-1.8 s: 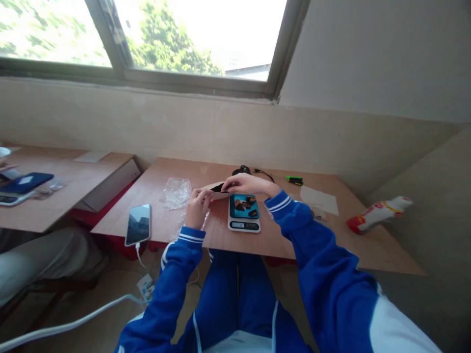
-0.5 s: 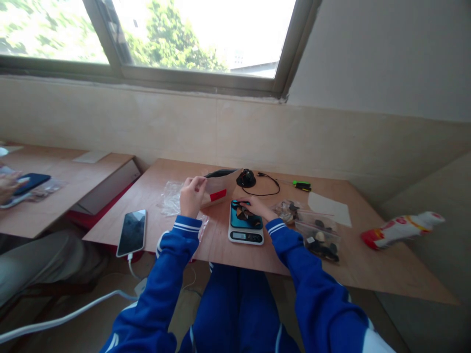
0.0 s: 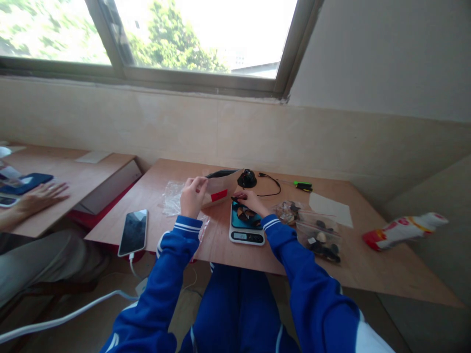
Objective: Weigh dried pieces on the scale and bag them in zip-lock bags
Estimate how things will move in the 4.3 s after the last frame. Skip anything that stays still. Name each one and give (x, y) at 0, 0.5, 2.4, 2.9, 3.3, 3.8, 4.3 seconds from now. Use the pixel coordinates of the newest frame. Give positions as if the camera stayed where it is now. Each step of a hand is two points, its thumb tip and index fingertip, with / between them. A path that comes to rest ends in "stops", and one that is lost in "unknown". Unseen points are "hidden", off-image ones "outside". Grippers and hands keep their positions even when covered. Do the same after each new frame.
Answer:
brown paper pouch with red label: (217, 187) (217, 188) (213, 196) (211, 198) (209, 197) (219, 190) (219, 189)
left hand: (207, 182)/(208, 182) (207, 182)/(208, 182) (215, 209)/(219, 208) (214, 211)/(219, 210) (212, 208)/(215, 206) (208, 193)/(209, 193) (207, 192)/(208, 193)

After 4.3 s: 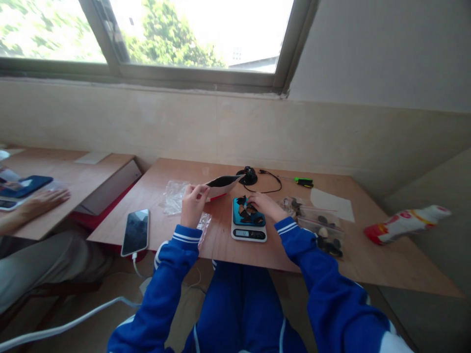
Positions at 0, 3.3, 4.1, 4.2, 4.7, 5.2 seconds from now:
brown paper pouch with red label: (220, 187) (211, 199) (221, 191) (222, 190) (209, 179) (210, 179)
left hand: (209, 190)/(209, 191) (212, 210)/(214, 209) (208, 193)/(209, 193) (208, 192)/(209, 192) (196, 164)/(197, 165) (199, 196)/(197, 190)
right hand: (252, 204)/(247, 205) (228, 207)/(216, 206) (236, 225)/(232, 222) (239, 227)/(234, 221) (298, 287)/(290, 282) (296, 289)/(287, 282)

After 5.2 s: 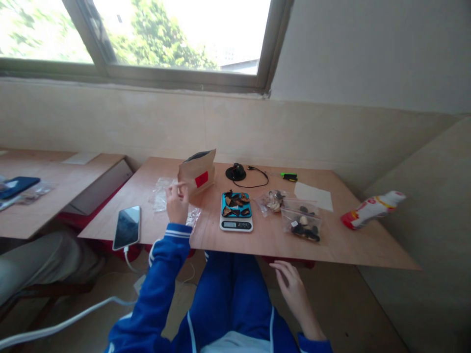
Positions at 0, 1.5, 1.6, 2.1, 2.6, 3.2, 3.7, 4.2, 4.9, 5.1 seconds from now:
clear zip-lock bag: (191, 219) (191, 219) (191, 219) (187, 224) (215, 220) (203, 219) (213, 212) (195, 204) (213, 189) (213, 190)
left hand: (188, 189)/(186, 185) (221, 274)/(226, 276) (223, 277)/(229, 280) (194, 232)/(193, 230) (207, 235)/(205, 232) (213, 233)/(209, 239) (206, 230)/(202, 235) (182, 213)/(180, 208) (205, 192)/(204, 189) (203, 195)/(203, 192)
right hand: (278, 270)/(271, 266) (270, 236)/(266, 232) (271, 237)/(267, 231) (268, 252)/(261, 247) (213, 234)/(210, 223) (210, 227)/(205, 220) (224, 214)/(216, 212) (242, 202)/(243, 190) (231, 207)/(232, 191) (236, 208)/(237, 200)

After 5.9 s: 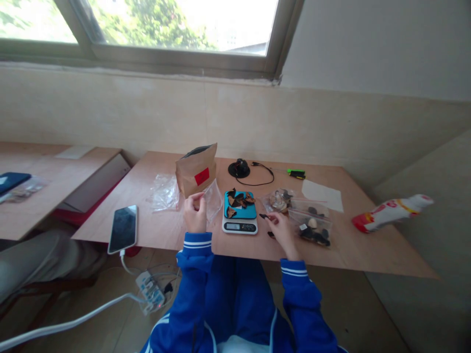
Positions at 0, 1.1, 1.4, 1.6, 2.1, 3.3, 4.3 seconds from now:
bunch of dried brown pieces: (238, 202) (238, 202) (238, 202) (238, 202) (238, 202) (211, 211) (209, 211)
dark dried piece: (263, 217) hidden hidden hidden hidden (273, 225) (273, 225)
right hand: (265, 216)/(264, 216) (262, 211)/(262, 201) (245, 197)/(245, 185) (241, 200)/(242, 187) (242, 203)/(241, 198) (228, 196)/(220, 192) (234, 199)/(230, 198)

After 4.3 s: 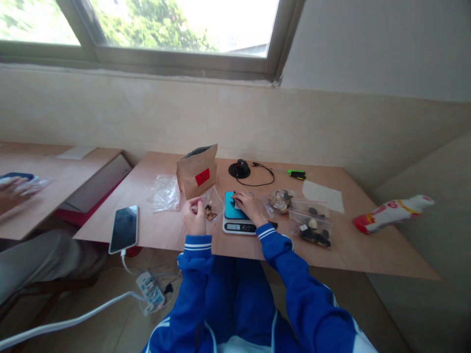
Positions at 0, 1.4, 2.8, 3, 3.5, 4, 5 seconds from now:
clear zip-lock bag: (211, 206) (223, 204) (239, 221) (240, 222) (248, 223) (243, 229) (240, 224)
bunch of dried brown pieces: (210, 212) (222, 203) (237, 226) (239, 228) (245, 227) (244, 234) (240, 229)
left hand: (200, 201)/(201, 200) (212, 202)/(206, 196) (218, 205)/(219, 207) (223, 207)/(223, 209) (237, 213)/(238, 212) stops
right hand: (235, 200)/(230, 199) (226, 215)/(238, 191) (266, 219)/(263, 213) (268, 215)/(268, 216) (273, 211)/(274, 199) (242, 214)/(240, 215) (242, 208)/(238, 212)

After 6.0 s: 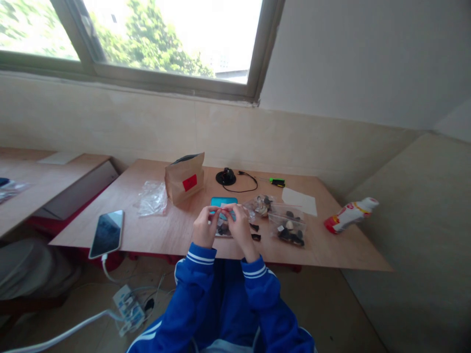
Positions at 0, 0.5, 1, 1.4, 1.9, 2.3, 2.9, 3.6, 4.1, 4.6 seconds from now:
clear zip-lock bag: (223, 223) (221, 223) (220, 224) (219, 225) (217, 224) (216, 227) (213, 228) (218, 230) (219, 230) (223, 231)
bunch of dried brown pieces: (223, 227) (221, 227) (219, 226) (219, 228) (216, 227) (218, 230) (213, 231) (218, 234) (218, 235) (224, 235)
left hand: (219, 211)/(219, 211) (217, 212)/(215, 210) (215, 212)/(214, 214) (217, 213)/(215, 216) (210, 212)/(208, 213) (213, 219)/(211, 215) (204, 217)/(202, 217) (205, 216)/(204, 216) (202, 215)/(205, 220) (208, 215)/(211, 215)
right hand: (226, 210)/(222, 212) (227, 212)/(222, 215) (221, 214)/(220, 215) (225, 212)/(222, 217) (219, 215)/(218, 215) (225, 215)/(219, 220) (223, 217)/(218, 220) (236, 221)/(230, 221) (242, 226)/(236, 211) (238, 220)/(233, 224)

